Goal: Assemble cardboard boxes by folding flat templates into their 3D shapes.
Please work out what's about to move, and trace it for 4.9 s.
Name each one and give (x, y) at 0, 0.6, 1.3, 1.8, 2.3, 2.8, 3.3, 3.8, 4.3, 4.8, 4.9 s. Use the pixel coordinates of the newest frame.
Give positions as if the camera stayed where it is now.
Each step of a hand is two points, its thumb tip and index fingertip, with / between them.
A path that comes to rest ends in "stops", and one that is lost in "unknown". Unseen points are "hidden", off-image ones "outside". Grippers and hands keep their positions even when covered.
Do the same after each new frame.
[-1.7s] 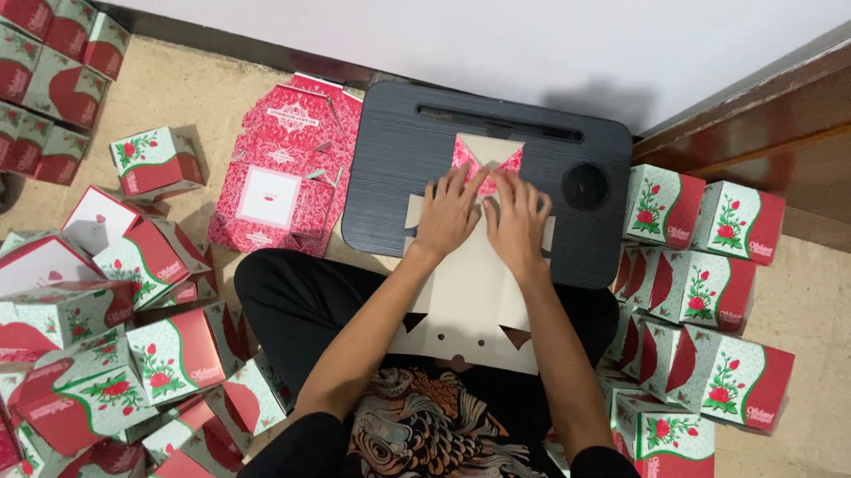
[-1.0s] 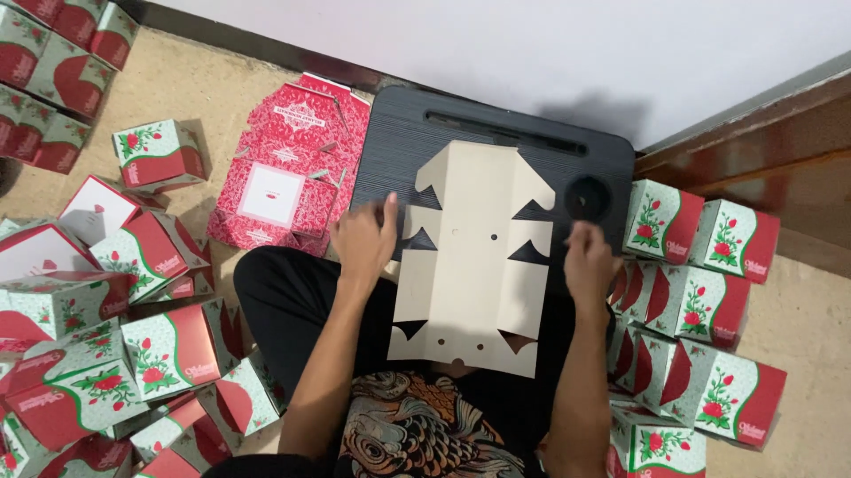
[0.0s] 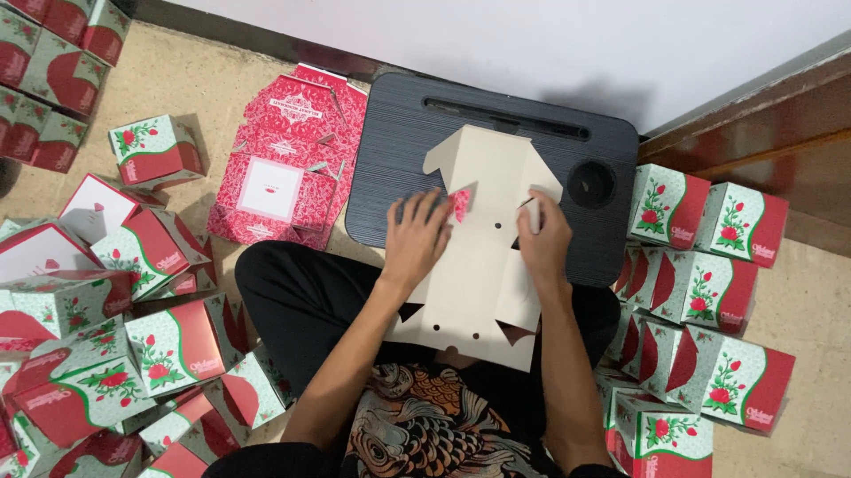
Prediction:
red patterned cardboard box: (484, 250) (492, 208) (487, 186) (484, 184) (489, 184) (490, 190) (482, 179) (485, 159) stops
left hand: (449, 228)/(451, 197) (415, 242)/(398, 233) (457, 257)/(454, 218) (470, 254)/(469, 236) (462, 254)/(469, 233) (449, 250)/(439, 227) (443, 296)/(441, 263) (453, 274)/(457, 242) (439, 261)/(423, 219) (427, 262)/(416, 250) (422, 250)/(413, 239)
right hand: (522, 208)/(531, 189) (551, 189)/(562, 176) (523, 227)/(521, 208) (480, 241)/(478, 223) (464, 198)/(472, 196) (560, 259)/(561, 247) (491, 303)/(494, 271) (469, 265)/(477, 244) (483, 290)/(523, 228) (514, 262)/(515, 260) (522, 255)/(528, 255)

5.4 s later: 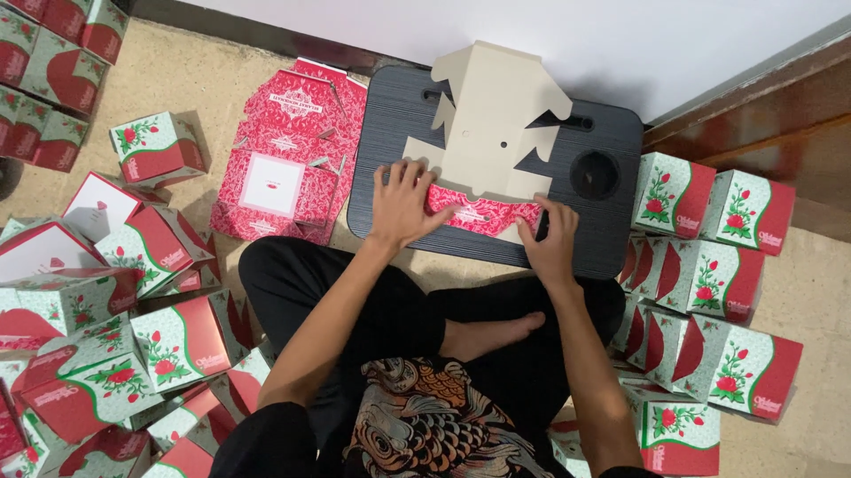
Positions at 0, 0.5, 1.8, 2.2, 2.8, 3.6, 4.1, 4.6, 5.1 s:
red patterned cardboard box: (489, 149) (487, 146) (496, 179) (504, 186) (507, 183) (489, 174) stops
left hand: (453, 205)/(433, 176) (455, 213)/(435, 173) (464, 245)/(466, 243) (467, 228)/(465, 226) (475, 224)/(478, 221) (423, 227)/(420, 223) (434, 210)/(431, 209) (442, 215)/(444, 212) (443, 214)/(451, 210)
right hand: (516, 223)/(535, 200) (476, 261)/(468, 231) (477, 251)/(489, 235) (536, 254)/(552, 233) (510, 227)/(503, 203) (495, 221)/(482, 205) (482, 224)/(465, 205) (479, 226)/(463, 206) (477, 233)/(460, 206)

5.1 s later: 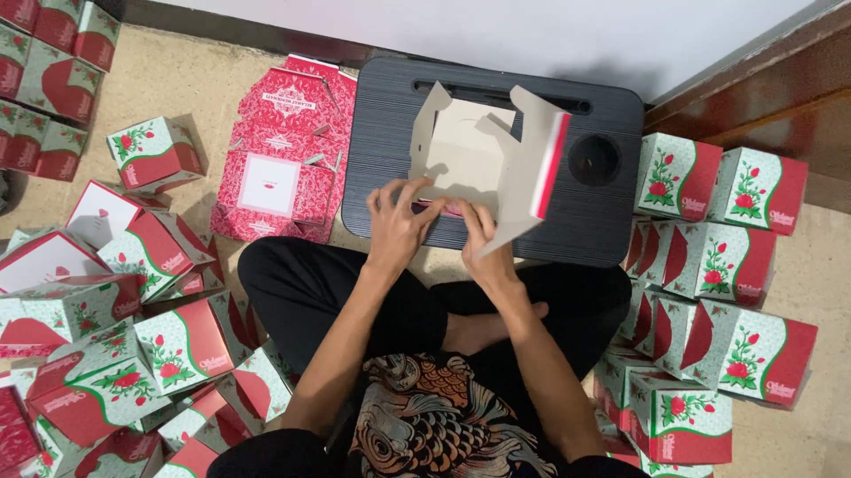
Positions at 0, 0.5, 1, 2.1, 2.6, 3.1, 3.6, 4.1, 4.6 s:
red patterned cardboard box: (483, 162) (491, 165) (495, 179) (476, 161) (484, 165) (491, 156) (493, 156) (496, 160) (502, 159)
left hand: (439, 208)/(447, 204) (427, 217)/(428, 186) (422, 244)/(415, 237) (485, 245)/(470, 225) (476, 239)/(477, 232) (478, 208)/(479, 212) (514, 260)/(523, 255) (465, 237)/(464, 210) (471, 222)/(457, 222)
right hand: (474, 226)/(455, 198) (498, 221)/(491, 228) (537, 182)/(527, 206) (496, 250)/(498, 239) (498, 242)/(500, 237) (519, 241)/(515, 234) (506, 220)/(509, 224) (521, 215)/(514, 210) (516, 219)/(511, 214)

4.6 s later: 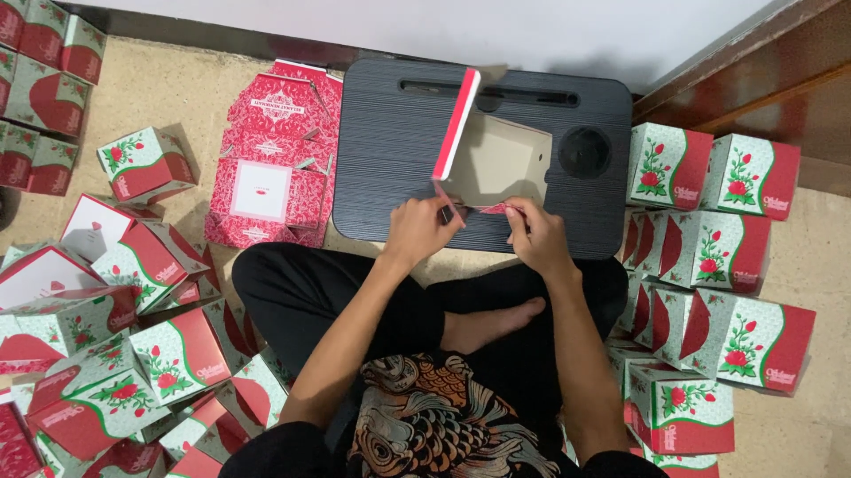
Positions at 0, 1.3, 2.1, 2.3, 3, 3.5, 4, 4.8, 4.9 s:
red patterned cardboard box: (492, 153) (479, 153) (471, 153) (467, 154) (509, 182) (513, 179) (497, 160) (474, 170) (473, 170)
left hand: (464, 217)/(450, 217) (467, 209)/(454, 221) (446, 197)/(443, 197) (443, 197)/(438, 188) (451, 206)/(458, 186) (423, 193)/(438, 170) (465, 164)/(453, 140) (433, 192)/(428, 154) (439, 198)/(434, 156)
right hand: (508, 212)/(503, 207) (490, 218)/(472, 206) (483, 215)/(477, 208) (480, 215)/(475, 204) (454, 233)/(460, 191) (573, 218)/(560, 211) (541, 167)/(559, 138) (502, 204)/(519, 170) (497, 203)/(516, 170)

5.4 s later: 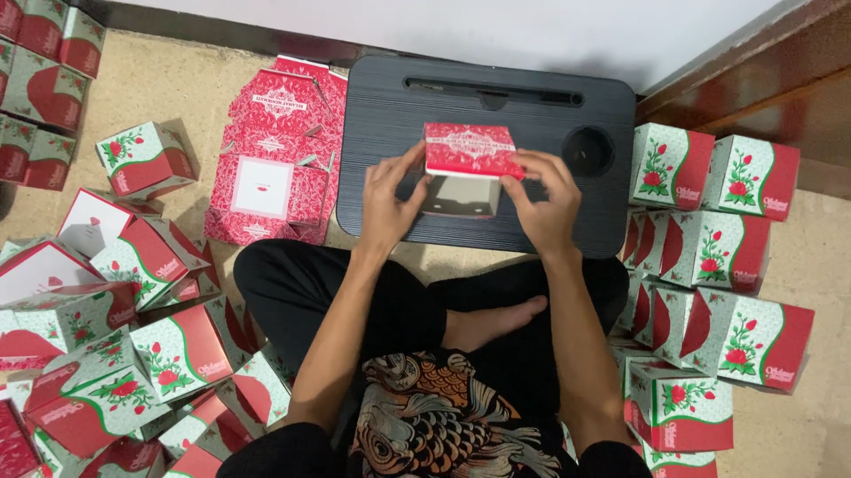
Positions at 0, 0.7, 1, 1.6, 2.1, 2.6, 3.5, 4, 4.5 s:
left hand: (428, 183)/(422, 145) (419, 190)/(423, 160) (434, 211)/(438, 172) (434, 210)/(431, 196) (430, 185)/(414, 147) (436, 187)/(423, 149) (450, 215)/(429, 155) (423, 203)/(418, 148) (427, 180)/(420, 142)
right hand: (499, 179)/(512, 160) (494, 199)/(499, 178) (489, 211)/(489, 200) (482, 218)/(480, 207) (498, 182)/(514, 154) (477, 187)/(507, 145) (462, 218)/(481, 160) (474, 212)/(510, 153) (490, 186)/(510, 151)

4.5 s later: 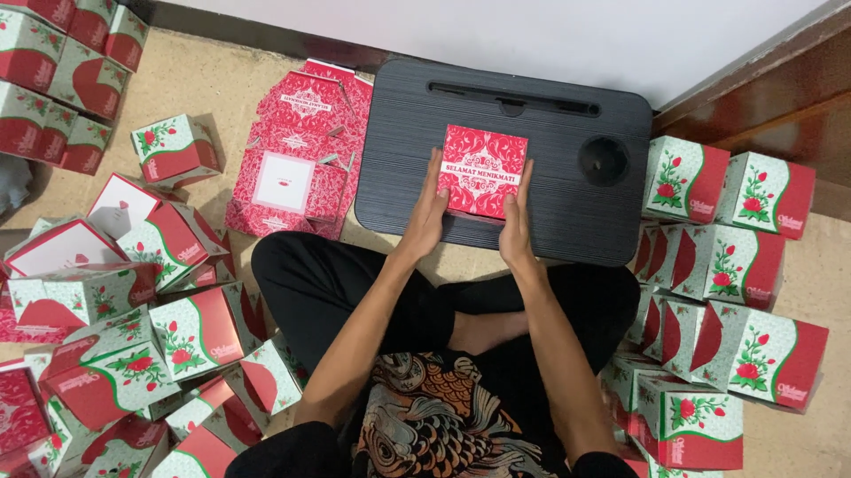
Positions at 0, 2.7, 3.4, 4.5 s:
red patterned cardboard box: (481, 173) (1, 370) hidden hidden
flat red patterned box template: (294, 157) (294, 157) (282, 153) (482, 245)
left hand: (445, 186)/(441, 150) (192, 285)/(172, 281) (296, 200)/(268, 172) (410, 242)/(426, 265)
right hand: (507, 195)/(528, 162) (487, 211)/(475, 208) (488, 205)/(475, 203) (537, 228)/(568, 203)

